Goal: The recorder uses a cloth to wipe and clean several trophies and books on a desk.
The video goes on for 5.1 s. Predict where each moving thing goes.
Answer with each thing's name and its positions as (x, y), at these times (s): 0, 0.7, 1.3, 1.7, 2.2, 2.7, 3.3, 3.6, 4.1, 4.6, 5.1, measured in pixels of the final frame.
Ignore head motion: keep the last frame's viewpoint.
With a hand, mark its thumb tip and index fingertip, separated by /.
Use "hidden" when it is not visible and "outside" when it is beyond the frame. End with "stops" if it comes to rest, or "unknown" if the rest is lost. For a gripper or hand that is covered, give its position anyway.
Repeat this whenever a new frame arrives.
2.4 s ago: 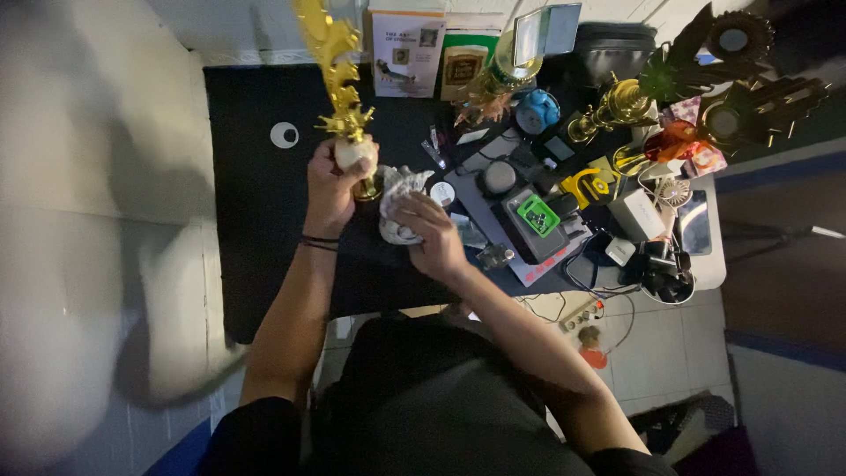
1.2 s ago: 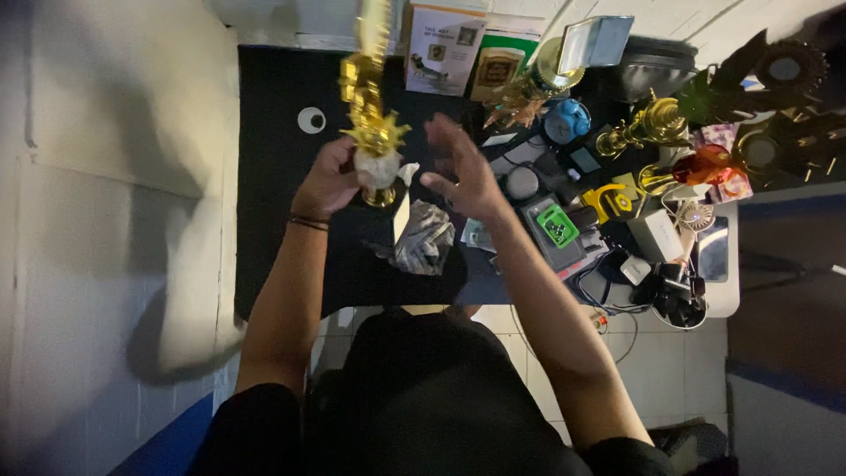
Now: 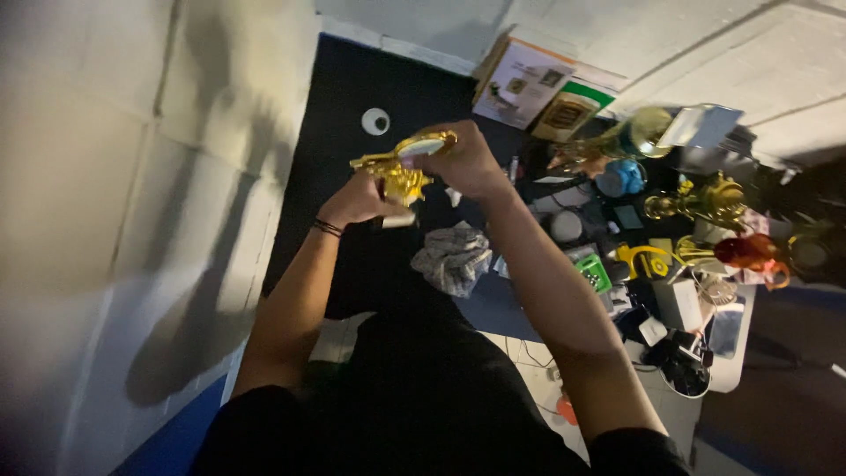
small gold trophy with white ball stem: (400, 184) (323, 124) (322, 118) (325, 116) (325, 124) (332, 113) stops
teal and gold trophy with book top and ribbon: (621, 140) (621, 140) (621, 140) (621, 140) (621, 140) (621, 140) (644, 176) (649, 181) (628, 175) (565, 143) (517, 119)
left hand: (409, 214)/(410, 177) (351, 135)/(333, 123) (342, 147)/(312, 128) (337, 139)/(319, 130) (343, 149)/(316, 128) (472, 191)/(458, 169) (606, 172)/(614, 149) (611, 169)/(620, 153) (592, 164)/(596, 157) (533, 129)/(536, 120) (475, 229)/(487, 146)
right hand: (405, 162)/(408, 148) (342, 90)/(334, 48) (380, 167)/(380, 152) (350, 187)/(362, 150) (465, 195)/(470, 180) (634, 194)/(657, 175) (654, 182)/(659, 160) (655, 178)/(664, 161) (637, 167)/(637, 158) (591, 137)/(592, 126) (558, 114)/(554, 109)

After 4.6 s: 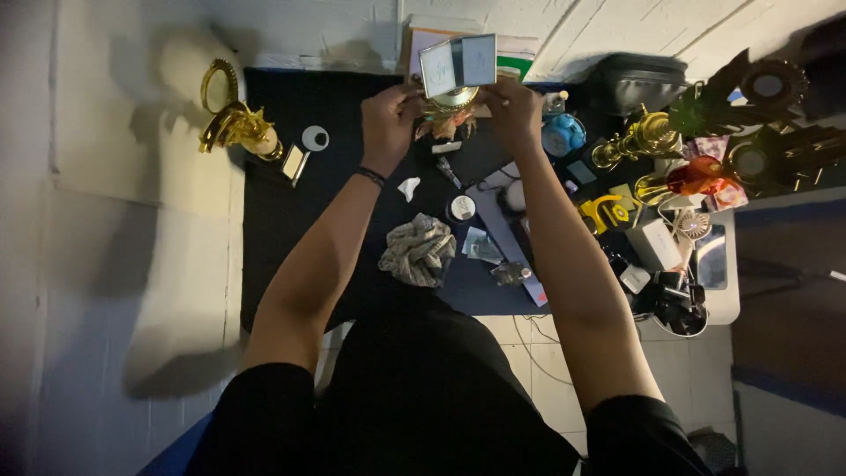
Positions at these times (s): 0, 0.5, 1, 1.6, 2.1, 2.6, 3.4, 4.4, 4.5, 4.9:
small gold trophy with white ball stem: (251, 131) (251, 131) (251, 131) (251, 131) (251, 131) (251, 131) (251, 131) (250, 149) stops
teal and gold trophy with book top and ribbon: (449, 103) (388, 91) (396, 88) (433, 114) (375, 84) (359, 72) (401, 103) (279, 83) (254, 75) (220, 54)
left hand: (421, 98)/(422, 90) (393, 208)/(390, 127) (390, 217)/(390, 180) (390, 195)/(367, 161) (389, 209)/(387, 166) (384, 204)/(382, 162) (389, 194)/(369, 159) (298, 178)/(272, 174) (283, 177)/(248, 171) (279, 173)/(230, 154)
right hand: (487, 93)/(486, 83) (433, 77)/(431, 75) (436, 70)/(431, 67) (452, 114)/(447, 104) (418, 243)/(426, 218) (427, 239)/(429, 228) (442, 95)/(475, 12) (272, 45)/(273, 23) (246, 35)/(246, 8) (207, 14)/outside

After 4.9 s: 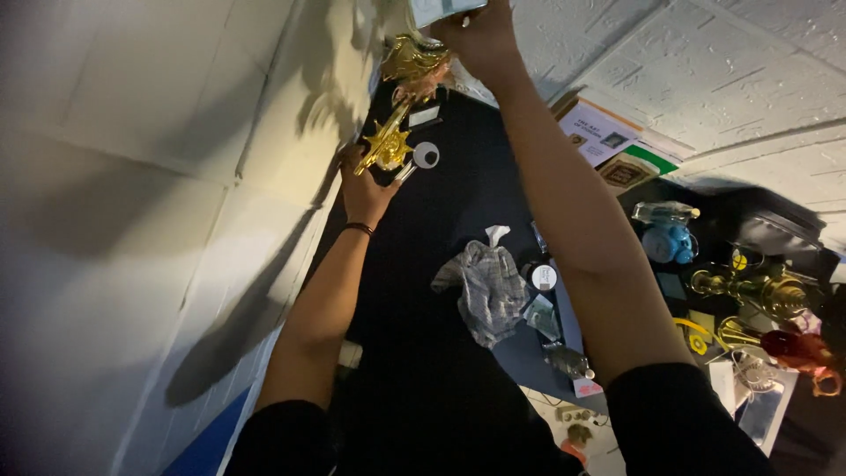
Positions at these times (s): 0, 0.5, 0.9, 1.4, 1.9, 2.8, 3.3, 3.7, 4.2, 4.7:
small gold trophy with white ball stem: (387, 148) (381, 147) (379, 149) (371, 139) (379, 121) (412, 75) (422, 75) (412, 80) (421, 58) (421, 58)
teal and gold trophy with book top and ribbon: (418, 63) (398, 49) (396, 41) (401, 40) (450, 56) (509, 103) (496, 114) (498, 114) (497, 119) (399, 129)
left hand: (399, 179)/(364, 145) (394, 179)/(370, 149) (397, 176)/(372, 152) (391, 164)/(359, 144) (396, 151)/(369, 125) (415, 121)/(403, 76) (418, 125)/(409, 79) (419, 126)/(405, 87) (437, 144)/(405, 102) (421, 155)/(406, 136)
right hand: (429, 27)/(444, 0) (398, 11)/outside (398, 6)/outside (401, 5)/outside (454, 20)/(468, 12) (521, 83)/(532, 73) (516, 98)/(524, 85) (512, 95)/(524, 78) (504, 95)/(527, 65) (412, 112)/(421, 62)

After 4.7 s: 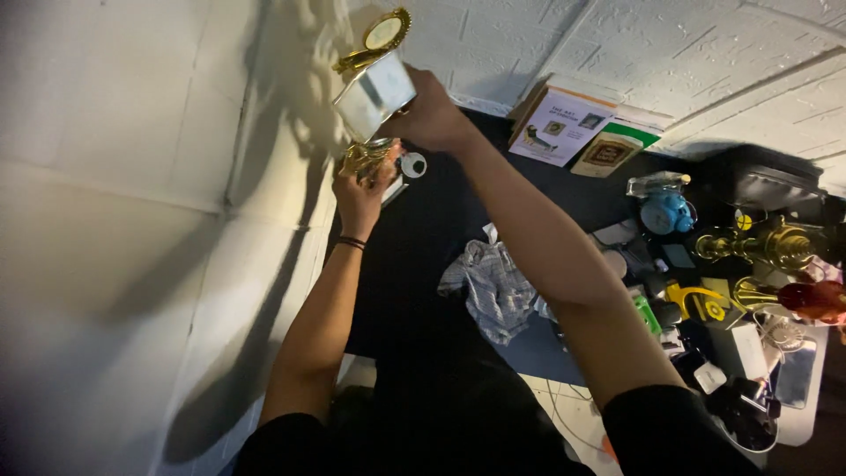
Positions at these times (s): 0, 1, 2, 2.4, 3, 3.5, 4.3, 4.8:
teal and gold trophy with book top and ribbon: (368, 149) (357, 152) (350, 144) (345, 142) (346, 137) (357, 137) (348, 140) (361, 153)
left hand: (396, 170)/(379, 154) (384, 186)/(350, 165) (380, 187)/(344, 170) (382, 189)/(343, 171) (381, 193)/(345, 177) (389, 195)/(352, 171) (382, 193)/(344, 173) (387, 203)/(359, 180)
right hand: (373, 132)/(374, 82) (356, 139)/(344, 90) (437, 151)/(438, 138) (517, 199)/(517, 195) (520, 210)/(520, 203) (502, 211)/(502, 203) (491, 207)/(490, 198) (386, 202)/(404, 159)

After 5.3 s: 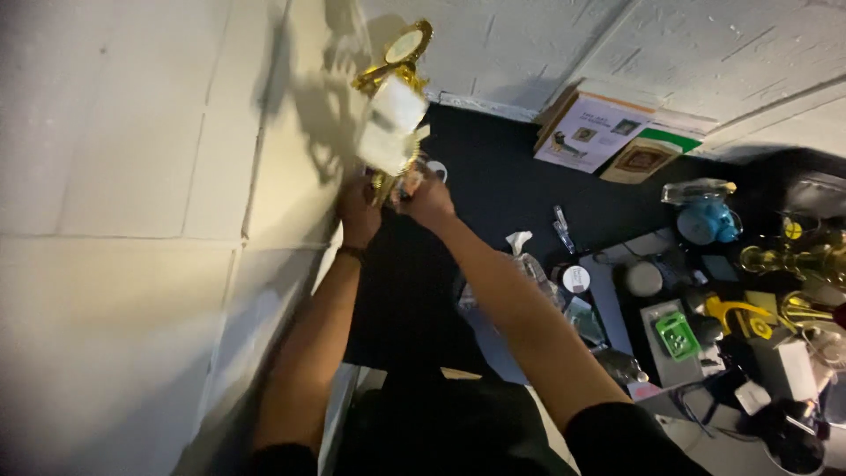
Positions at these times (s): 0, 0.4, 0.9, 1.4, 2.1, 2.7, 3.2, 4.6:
small gold trophy with white ball stem: (394, 75) (387, 80) (384, 71) (382, 150) (368, 191) (364, 191) (371, 192) (397, 220)
teal and gold trophy with book top and ribbon: (394, 159) (535, 148) (558, 118) (523, 61) (391, 56) (392, 54) (418, 81) (418, 81)
left hand: (375, 190)/(379, 175) (416, 145)/(379, 85) (402, 125)/(383, 83) (400, 171)/(380, 147) (389, 211)/(356, 192) (388, 207)/(364, 195) (393, 211)/(361, 195) (733, 266)/(753, 239)
right hand: (394, 202)/(411, 165) (471, 181)/(479, 176) (488, 166)/(517, 146) (456, 132)/(482, 110) (381, 119)/(402, 100) (377, 117)/(404, 92) (410, 150)/(444, 115) (800, 302)/(827, 287)

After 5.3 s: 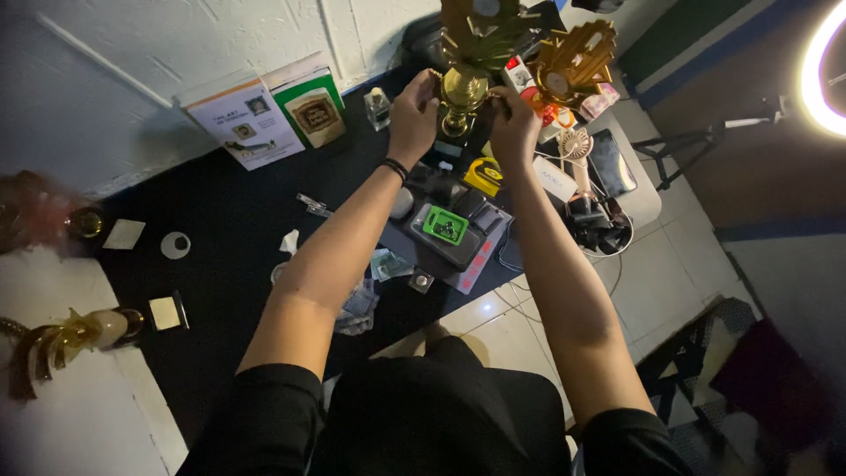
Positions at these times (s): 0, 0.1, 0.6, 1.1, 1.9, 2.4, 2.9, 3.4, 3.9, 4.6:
gold cup trophy with winged top: (464, 87) (465, 83) (469, 69) (416, 32) (233, 142) (181, 155) (148, 135) (128, 133) (127, 137) (149, 138)
left hand: (434, 98)/(433, 69) (434, 95)/(435, 66) (435, 85)/(427, 54) (387, 161)/(368, 80) (272, 222)/(233, 187) (227, 211)/(191, 198) (221, 202)/(179, 191) (212, 195)/(165, 189) (211, 193)/(159, 189) (207, 184)/(176, 189)
right hand: (497, 102)/(495, 90) (499, 97)/(496, 85) (509, 75)/(502, 64) (465, 20)/(455, 15) (240, 135)/(233, 124) (178, 144)/(179, 145) (140, 126)/(141, 127) (113, 125)/(114, 124) (113, 129)/(111, 127) (188, 143)/(182, 134)

